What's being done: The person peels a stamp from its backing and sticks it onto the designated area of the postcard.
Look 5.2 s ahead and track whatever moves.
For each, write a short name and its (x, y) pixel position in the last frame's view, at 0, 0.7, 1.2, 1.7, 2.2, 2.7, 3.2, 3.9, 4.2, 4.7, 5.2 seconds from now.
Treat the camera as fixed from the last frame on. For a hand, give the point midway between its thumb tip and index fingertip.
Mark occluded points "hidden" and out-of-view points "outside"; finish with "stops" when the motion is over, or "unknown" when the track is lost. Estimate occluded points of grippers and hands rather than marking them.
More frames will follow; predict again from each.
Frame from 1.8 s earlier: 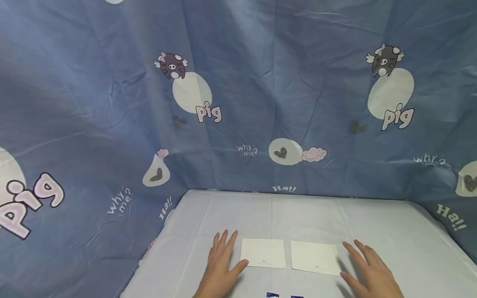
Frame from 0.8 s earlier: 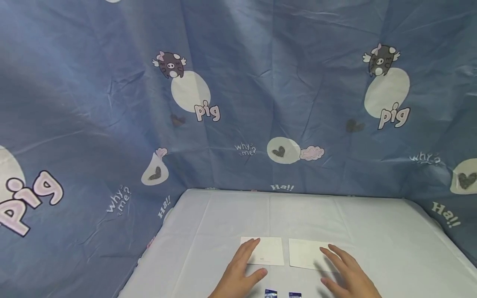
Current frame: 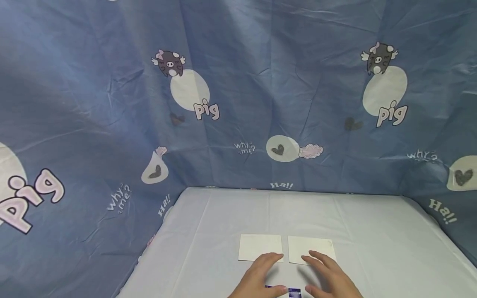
blue postage stamp: (295, 294) (295, 294) (295, 294) (295, 294) (294, 293) (295, 294) (295, 294) (297, 292) (298, 284) stops
left hand: (280, 270) (287, 279) (289, 288) (288, 295) (287, 296) (286, 295) (285, 293) (289, 289) (290, 279) stops
right hand: (298, 271) (294, 281) (292, 295) outside (292, 297) (292, 297) (292, 293) (296, 287) (297, 278) stops

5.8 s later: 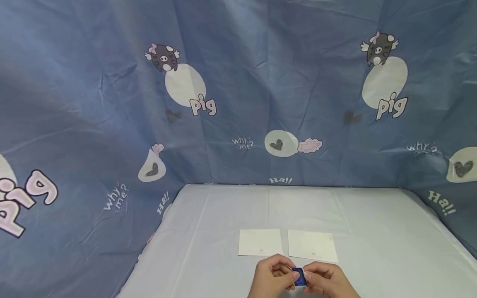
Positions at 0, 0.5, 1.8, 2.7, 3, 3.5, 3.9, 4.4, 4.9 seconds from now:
right hand: (298, 272) (296, 275) (295, 282) (296, 280) (297, 278) stops

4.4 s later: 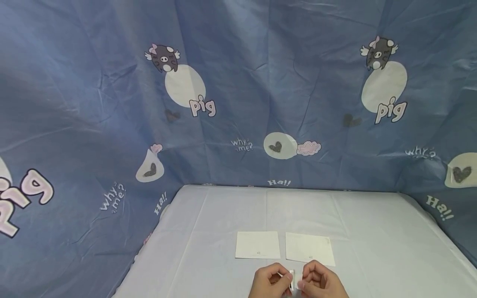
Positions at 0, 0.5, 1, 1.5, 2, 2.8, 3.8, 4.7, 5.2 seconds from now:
blue postage stamp: (291, 280) (291, 279) (288, 278) (285, 275) (283, 273) (283, 272) (287, 276) (291, 277) (292, 278)
translucent white stamp backing: (297, 281) (297, 281) (296, 280) (296, 281) (296, 283) (297, 291) stops
left hand: (288, 278) (287, 278) (285, 275) (282, 272) (280, 269) (278, 267) (283, 271) (286, 276) (288, 275)

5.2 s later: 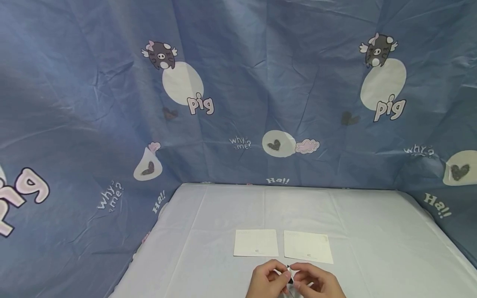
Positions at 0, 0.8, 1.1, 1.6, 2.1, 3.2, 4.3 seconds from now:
blue postage stamp: (290, 276) (294, 275) (295, 276) (294, 277) (293, 273) (293, 272) (303, 252)
left hand: (286, 273) (286, 275) (287, 276) (286, 276) (285, 273) (285, 269) (282, 250)
right hand: (287, 273) (292, 271) (292, 272) (292, 274) (291, 269) (291, 271) (300, 252)

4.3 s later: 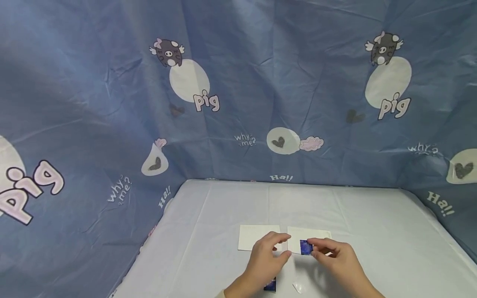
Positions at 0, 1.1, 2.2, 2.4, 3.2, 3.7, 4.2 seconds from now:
blue postage stamp: (306, 247) (324, 227) (326, 235) stops
left hand: (286, 244) (286, 229) (289, 237) stops
right hand: (304, 247) (321, 227) (322, 234) stops

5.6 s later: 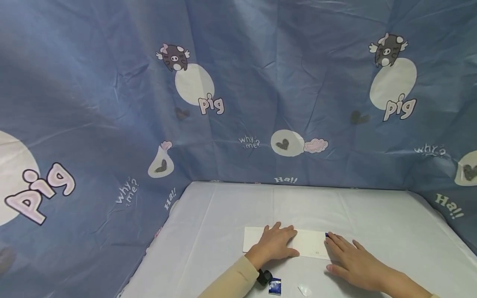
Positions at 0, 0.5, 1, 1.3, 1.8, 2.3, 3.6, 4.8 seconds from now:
left hand: (293, 243) (293, 243) (293, 243) (291, 233) (281, 233) (276, 247) (274, 282) (276, 281)
right hand: (321, 253) (322, 260) (323, 251) (321, 250) (316, 246) (303, 255) (287, 268) (282, 276)

